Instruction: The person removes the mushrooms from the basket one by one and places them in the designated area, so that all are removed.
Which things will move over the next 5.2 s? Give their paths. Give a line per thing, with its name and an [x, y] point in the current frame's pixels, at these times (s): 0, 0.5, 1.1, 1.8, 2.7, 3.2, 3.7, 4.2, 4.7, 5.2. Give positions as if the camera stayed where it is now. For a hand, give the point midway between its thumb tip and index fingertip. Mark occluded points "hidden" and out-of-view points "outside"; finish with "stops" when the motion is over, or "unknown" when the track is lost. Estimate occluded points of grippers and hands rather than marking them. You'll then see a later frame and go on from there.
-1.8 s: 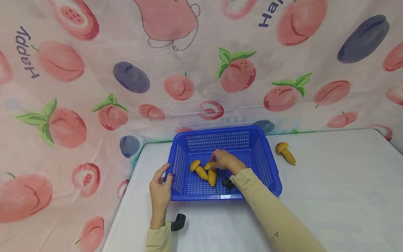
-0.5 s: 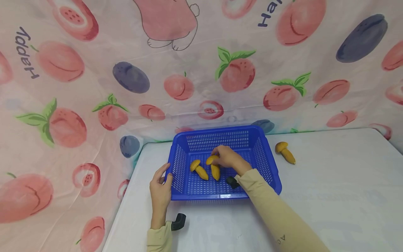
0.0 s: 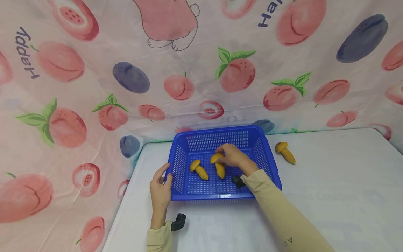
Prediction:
yellow toy mushroom: [219, 166] [223, 164] [227, 161] [236, 159] [246, 155] [252, 154] [258, 152] [263, 150] [267, 150] [272, 150]
right hand: [218, 156] [221, 154] [225, 152] [234, 149] [245, 146] [250, 145] [256, 143] [261, 141] [266, 140] [271, 140]

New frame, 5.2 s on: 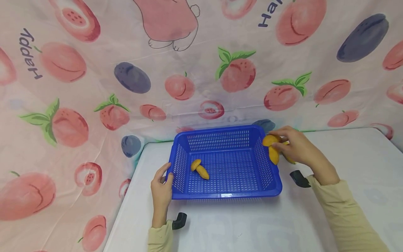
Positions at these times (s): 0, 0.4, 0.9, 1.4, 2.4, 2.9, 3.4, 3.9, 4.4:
yellow toy mushroom: [273, 150] [277, 150] [281, 151] [288, 153] [296, 156] [300, 158] [303, 156] [303, 154] [302, 153]
right hand: [272, 140] [275, 140] [280, 142] [287, 144] [295, 148] [300, 149] [302, 148] stops

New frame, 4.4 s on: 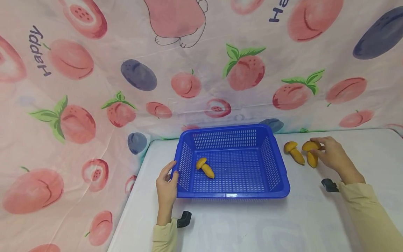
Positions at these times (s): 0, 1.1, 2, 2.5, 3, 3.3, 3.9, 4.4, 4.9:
right hand: [312, 146] [309, 146] [311, 145] [314, 145] [309, 144] [303, 142] [291, 140] [285, 141] [274, 140]

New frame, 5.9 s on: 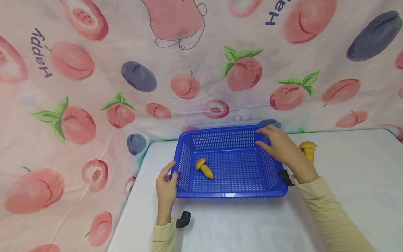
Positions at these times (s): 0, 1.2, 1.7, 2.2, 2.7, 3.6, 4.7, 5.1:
right hand: [258, 138] [239, 144] [235, 146] [230, 148] [225, 151] [216, 154] [207, 158] [206, 159]

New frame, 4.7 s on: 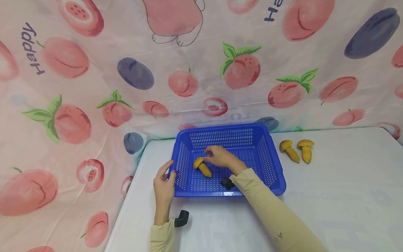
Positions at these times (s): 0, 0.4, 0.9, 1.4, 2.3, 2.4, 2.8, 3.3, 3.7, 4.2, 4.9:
yellow toy mushroom: [202, 167] [202, 167] [202, 167] [203, 167] [202, 168] [202, 168] [202, 167] [201, 165] [205, 164] [208, 161] [215, 157]
right hand: [206, 157] [204, 158] [203, 160] [203, 161] [201, 162] [201, 162] [201, 161] [200, 158] [203, 157] [207, 154] [213, 151]

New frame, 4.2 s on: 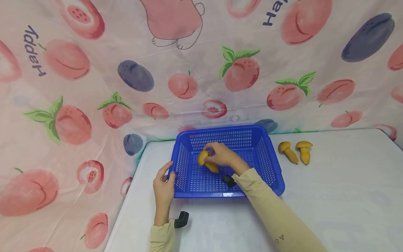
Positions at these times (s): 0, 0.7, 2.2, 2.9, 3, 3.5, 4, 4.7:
yellow toy mushroom: [208, 162] [214, 158] [235, 153] [247, 150] [249, 149] [258, 146] [265, 146] [273, 147]
right hand: [206, 156] [212, 152] [233, 147] [244, 144] [246, 143] [256, 140] [263, 140] [272, 140]

